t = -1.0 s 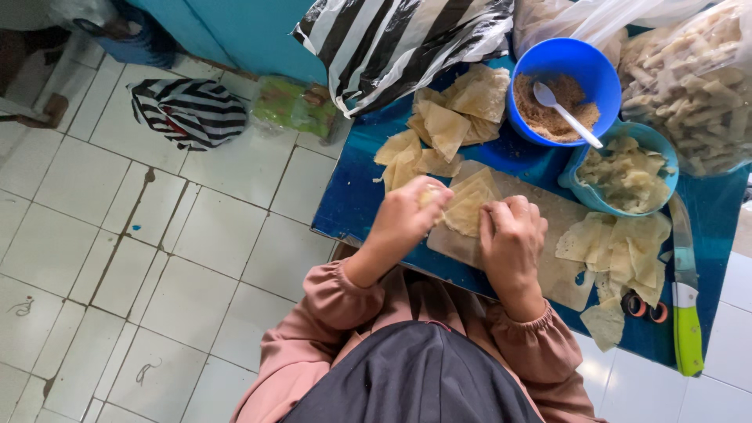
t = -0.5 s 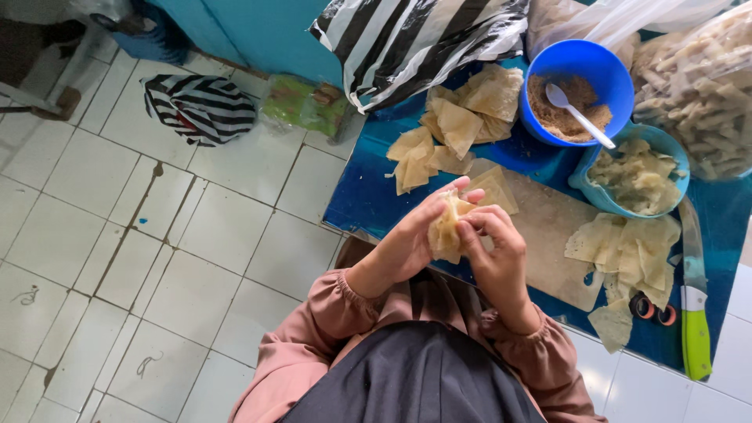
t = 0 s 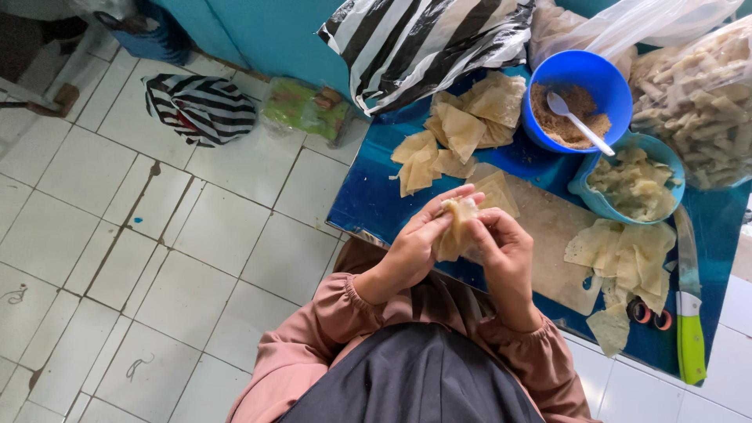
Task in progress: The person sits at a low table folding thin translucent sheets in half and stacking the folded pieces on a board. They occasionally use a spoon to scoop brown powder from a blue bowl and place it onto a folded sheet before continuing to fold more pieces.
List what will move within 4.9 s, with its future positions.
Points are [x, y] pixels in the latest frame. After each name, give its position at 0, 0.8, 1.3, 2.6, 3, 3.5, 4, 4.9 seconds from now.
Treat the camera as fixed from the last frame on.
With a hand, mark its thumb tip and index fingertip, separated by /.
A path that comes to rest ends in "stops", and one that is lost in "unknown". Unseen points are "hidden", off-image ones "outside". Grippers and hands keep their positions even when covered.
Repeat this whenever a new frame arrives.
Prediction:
small bunch of translucent pastry sheets: [455, 228] [447, 237] [469, 237] [449, 231] [453, 235] [463, 251] [453, 246] [459, 233]
folded translucent pastry sheet: hidden hidden hidden hidden hidden hidden [507, 254] [484, 238]
left hand: [449, 211]/[469, 186] [450, 213]/[467, 222] [479, 243]/[477, 227] [447, 222]/[461, 192] [474, 256]/[476, 221] [472, 243]/[481, 244] [472, 250]/[475, 243] [472, 235]/[467, 228]
right hand: [474, 223]/[473, 219] [473, 238]/[479, 230] [495, 237]/[497, 231] [481, 229]/[483, 223] [492, 237]/[482, 226] [496, 251]/[494, 236] [499, 259]/[508, 255] [493, 234]/[500, 232]

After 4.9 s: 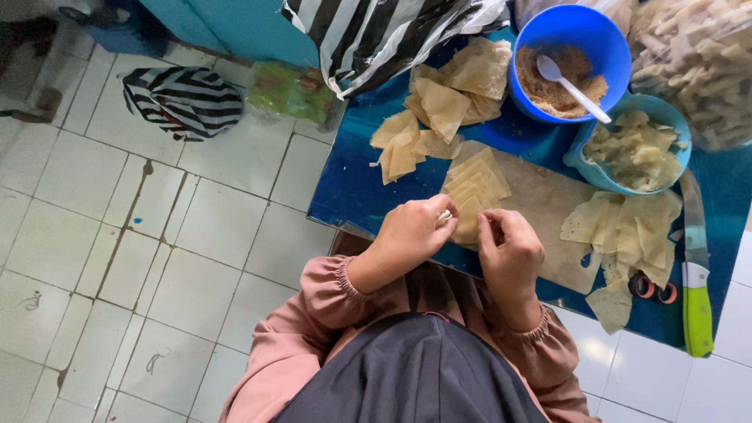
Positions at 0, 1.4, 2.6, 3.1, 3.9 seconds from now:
small bunch of translucent pastry sheets: [444, 217] [365, 200] [407, 216] [463, 237] [443, 201]
folded translucent pastry sheet: [471, 221] [434, 222] hidden hidden hidden
left hand: [458, 220]/[453, 211] [343, 179]/[360, 142] [402, 214]/[401, 203] [449, 246]/[457, 241] [429, 205]/[425, 197]
right hand: [481, 217]/[487, 214] [433, 176]/[435, 171] [425, 218]/[421, 212] [467, 253]/[473, 242] [586, 222]/[598, 209]

